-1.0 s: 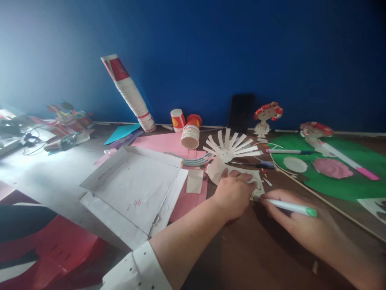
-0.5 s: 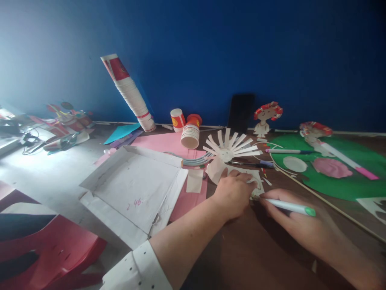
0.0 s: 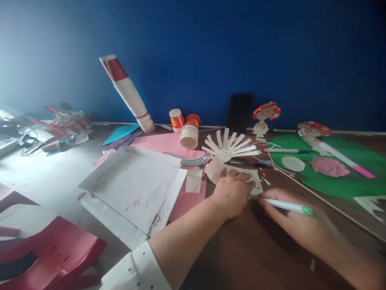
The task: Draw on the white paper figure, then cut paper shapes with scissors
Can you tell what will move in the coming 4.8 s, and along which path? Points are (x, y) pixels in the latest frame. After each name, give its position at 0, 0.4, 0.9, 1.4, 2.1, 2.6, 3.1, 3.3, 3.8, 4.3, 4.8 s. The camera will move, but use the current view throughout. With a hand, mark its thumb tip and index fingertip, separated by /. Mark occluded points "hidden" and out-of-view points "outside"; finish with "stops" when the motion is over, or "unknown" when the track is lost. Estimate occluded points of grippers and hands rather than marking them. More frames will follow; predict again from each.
white marker with green end: (285, 205) (284, 206) (291, 204) (279, 202) (265, 200) (267, 199) (293, 199) (290, 203) (284, 203) (282, 202) (280, 203)
left hand: (247, 193)/(253, 188) (247, 194)/(253, 187) (248, 193)/(254, 188) (247, 193)/(253, 189) (239, 194)/(252, 189) (238, 195)/(249, 191) (242, 194)/(253, 186) (241, 194)/(252, 187) (241, 193)/(254, 186) stops

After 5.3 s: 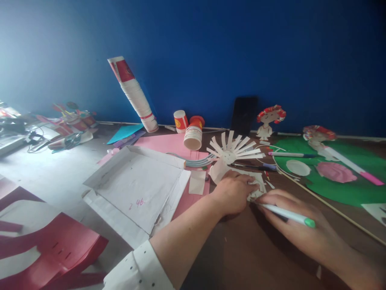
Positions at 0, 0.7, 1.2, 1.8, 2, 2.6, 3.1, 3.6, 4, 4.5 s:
white marker with green end: (286, 213) (286, 211) (284, 209) (285, 204) (284, 199) (284, 191) (279, 191) (278, 192) (279, 191) (279, 188)
right hand: (262, 205)/(255, 204) (262, 203)/(254, 202) (260, 201)/(254, 200) (260, 198)/(255, 197) (260, 196)/(256, 195) (262, 194)/(259, 195) (260, 196)/(255, 192) (259, 195)/(253, 192) (259, 194)/(254, 191) (259, 191)/(255, 189)

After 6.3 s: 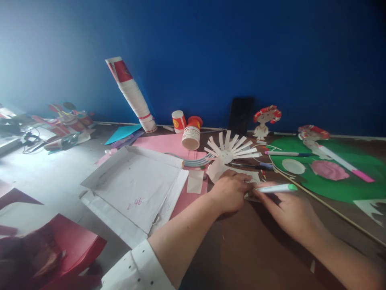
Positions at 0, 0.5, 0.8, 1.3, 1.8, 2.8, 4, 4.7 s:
white marker with green end: (275, 188) (274, 190) (287, 188) (265, 191) (260, 187) (275, 183) (273, 194) (275, 193)
left hand: (243, 192)/(254, 188) (242, 193)/(252, 190) (242, 192)/(255, 189) (242, 194)/(254, 193) (242, 191)/(253, 191) (247, 183)/(252, 175) stops
right hand: (257, 189)/(251, 188) (255, 190)/(248, 189) (262, 189)/(258, 189) (260, 196)/(256, 203) (258, 194)/(263, 207) (265, 188)/(263, 201) (253, 191)/(247, 190) (255, 190)/(248, 190)

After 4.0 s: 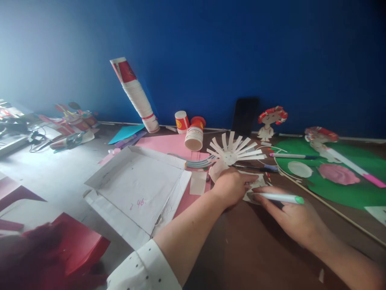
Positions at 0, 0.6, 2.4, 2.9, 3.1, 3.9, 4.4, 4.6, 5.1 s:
white marker with green end: (279, 197) (281, 196) (278, 195) (282, 195) (283, 195) (302, 194) (278, 188) (276, 190) (276, 191)
right hand: (258, 194)/(251, 193) (260, 193)/(252, 193) (258, 192)/(252, 192) (262, 193)/(256, 194) (262, 193)/(259, 193) (273, 188)/(265, 188) (260, 186)/(252, 186) (259, 188)/(251, 188) (257, 190)/(251, 191)

